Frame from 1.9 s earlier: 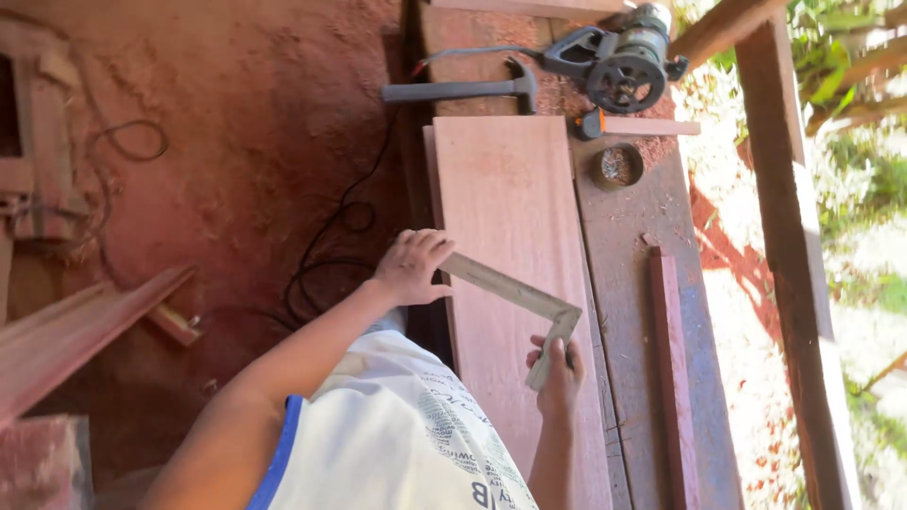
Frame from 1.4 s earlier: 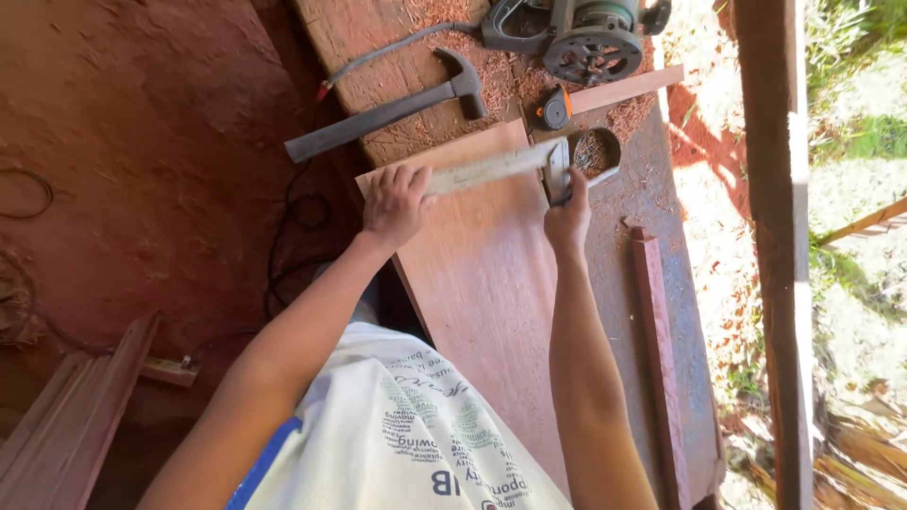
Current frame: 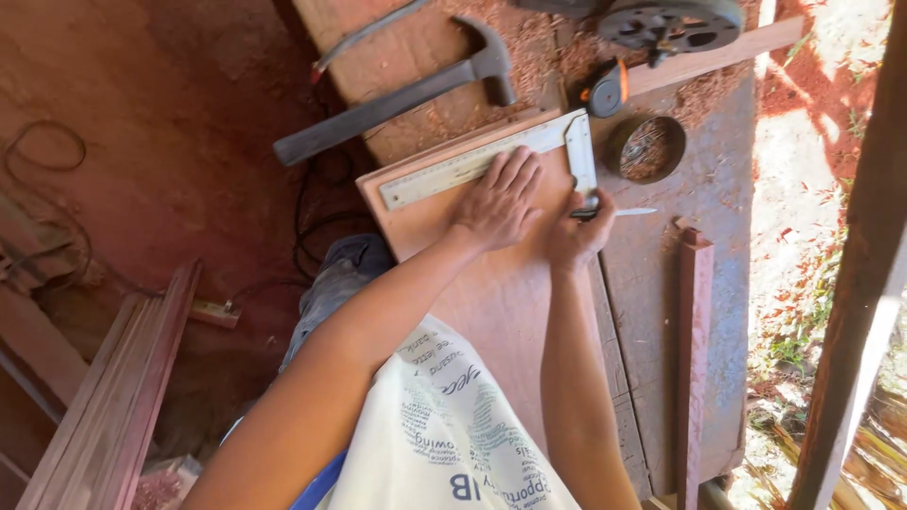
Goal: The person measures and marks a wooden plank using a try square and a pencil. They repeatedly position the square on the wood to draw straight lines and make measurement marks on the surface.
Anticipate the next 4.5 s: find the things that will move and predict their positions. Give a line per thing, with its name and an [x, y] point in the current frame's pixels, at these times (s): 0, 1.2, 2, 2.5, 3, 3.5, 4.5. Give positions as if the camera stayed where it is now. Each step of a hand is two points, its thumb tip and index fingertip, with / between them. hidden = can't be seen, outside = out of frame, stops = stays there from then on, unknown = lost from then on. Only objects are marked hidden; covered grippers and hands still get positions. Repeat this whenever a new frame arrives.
pen with black cap: [618, 213] [613, 214] [611, 213] [612, 212] [614, 211] [624, 216] [650, 227]
right hand: [578, 192]/[598, 189] [571, 205]/[596, 194] [571, 206]/[595, 194] [572, 205]/[595, 193] [574, 203]/[598, 191] [587, 208]/[614, 198] [634, 215]/[650, 198]

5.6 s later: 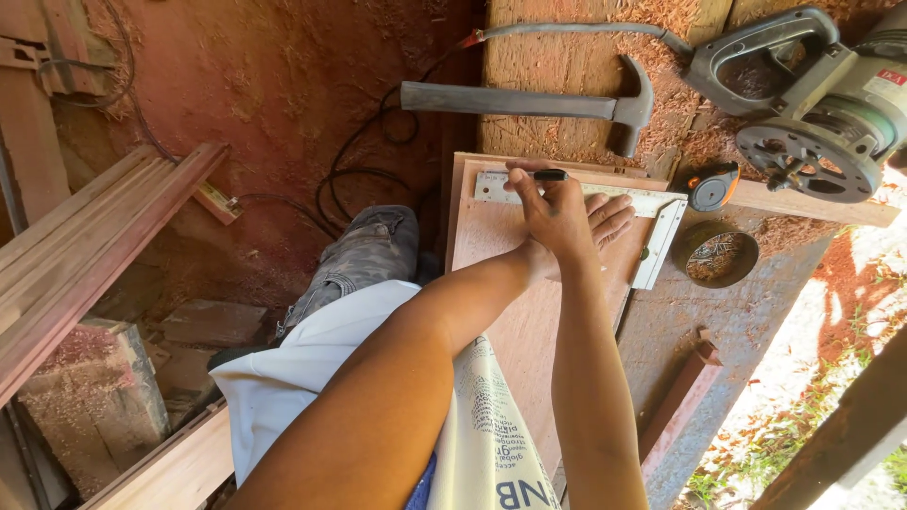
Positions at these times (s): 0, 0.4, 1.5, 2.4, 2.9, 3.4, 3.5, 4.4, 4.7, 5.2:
metal try square: [607, 197] [580, 198] [605, 227] [510, 82] [515, 67] [511, 55] [517, 47] [521, 192] [534, 192] [529, 196]
pen with black cap: [539, 174] [635, 182] hidden [632, 371] [629, 356] [627, 356] [629, 355] [619, 363] [620, 361] [658, 327]
wide wooden plank: [531, 333] [531, 333] [531, 333] [539, 357] [537, 325] [546, 325] [551, 326] [526, 320] stops
left hand: [590, 244]/[627, 209] [604, 273]/[619, 224] [579, 293]/[610, 251] [524, 159]/[503, 113] [517, 152]/[503, 112] [515, 153]/[504, 113] [518, 151]/[508, 111] [485, 198]/[474, 186] [501, 200]/[486, 180] [495, 205]/[480, 188]
right hand: [514, 172]/[514, 162] [609, 178]/[614, 181] [642, 290]/[681, 288] [620, 345]/[630, 350] [615, 335]/[618, 339] [616, 335]/[619, 338] [618, 335]/[621, 339] [638, 334]/[641, 335] [632, 332]/[636, 334] [633, 298]/[650, 298]

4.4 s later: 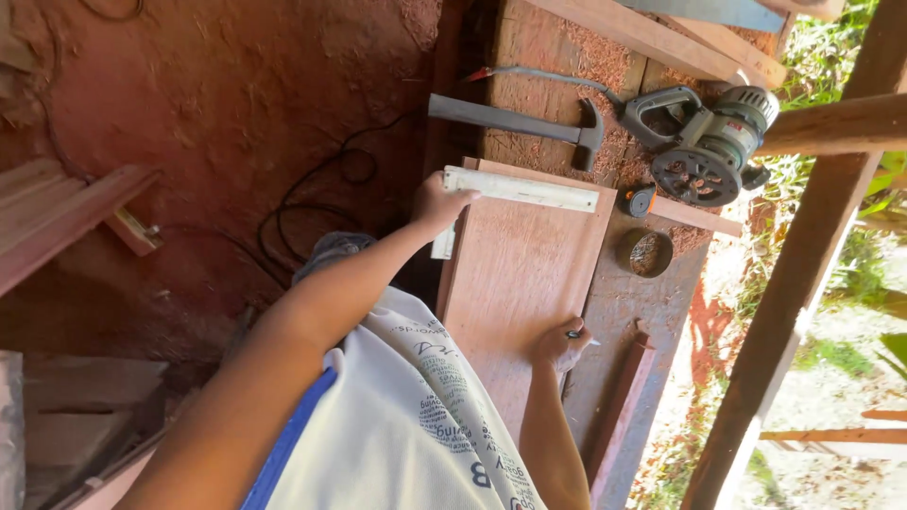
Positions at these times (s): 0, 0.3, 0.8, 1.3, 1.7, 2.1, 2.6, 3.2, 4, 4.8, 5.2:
pen with black cap: [581, 339] [581, 338] [606, 305] [608, 234] [609, 233] [608, 233] [608, 232] [609, 233] [610, 228] [618, 211] [540, 173]
right hand: [594, 309]/[594, 314] [589, 310]/[589, 316] [584, 284]/[596, 284] [580, 218]/[605, 212] [582, 215]/[605, 210] [582, 215]/[604, 211] [585, 210]/[591, 210] [583, 212]/[593, 211] [583, 205]/[593, 208] [627, 205]/[626, 193] [531, 170]/[527, 165]

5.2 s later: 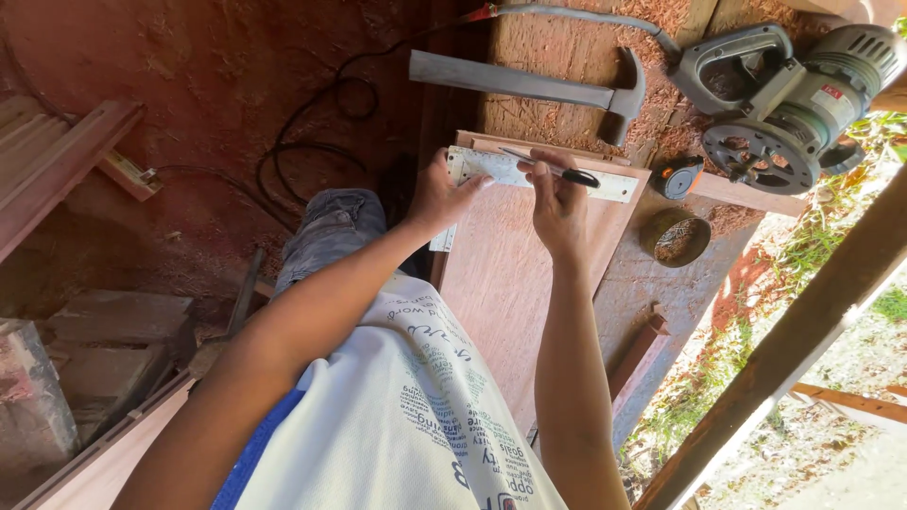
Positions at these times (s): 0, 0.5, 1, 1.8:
pen with black cap: [550, 167] [547, 161] [539, 161] [597, 188]
right hand: [538, 165]/[535, 152] [536, 156]/[529, 152] [525, 158]/[521, 151] [578, 181]/[574, 172]

